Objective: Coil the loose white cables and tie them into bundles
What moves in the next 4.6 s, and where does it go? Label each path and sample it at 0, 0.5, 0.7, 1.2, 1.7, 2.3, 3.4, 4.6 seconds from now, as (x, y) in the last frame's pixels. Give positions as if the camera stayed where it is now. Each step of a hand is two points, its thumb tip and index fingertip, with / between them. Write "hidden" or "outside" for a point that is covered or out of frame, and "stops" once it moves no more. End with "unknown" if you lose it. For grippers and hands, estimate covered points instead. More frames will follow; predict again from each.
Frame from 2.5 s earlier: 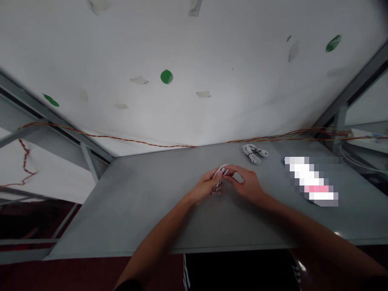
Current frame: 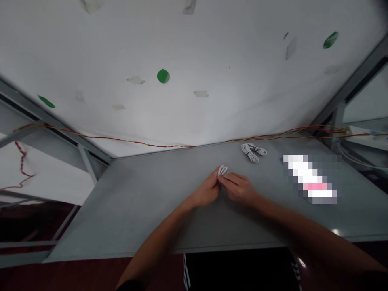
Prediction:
right hand: (226, 183)/(214, 179) (226, 184)/(215, 181) (224, 183)/(217, 183) (227, 178)/(220, 179) (228, 177)/(221, 175) (224, 178)/(216, 174) (226, 172)/(224, 173) (228, 175)/(223, 176)

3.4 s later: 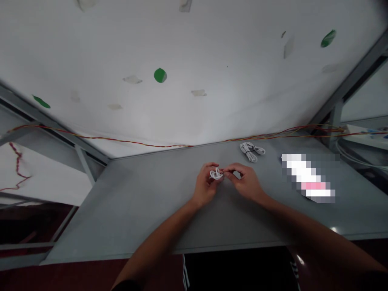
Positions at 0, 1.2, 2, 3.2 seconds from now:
coiled white cable: (216, 174) (218, 173) (216, 169) (232, 158)
left hand: (224, 178)/(221, 172) (217, 170)/(222, 173) (215, 169)/(221, 175) (225, 189)/(231, 184)
right hand: (225, 172)/(222, 173) (227, 175)/(221, 176) (226, 174)/(223, 178) (230, 164)/(230, 158)

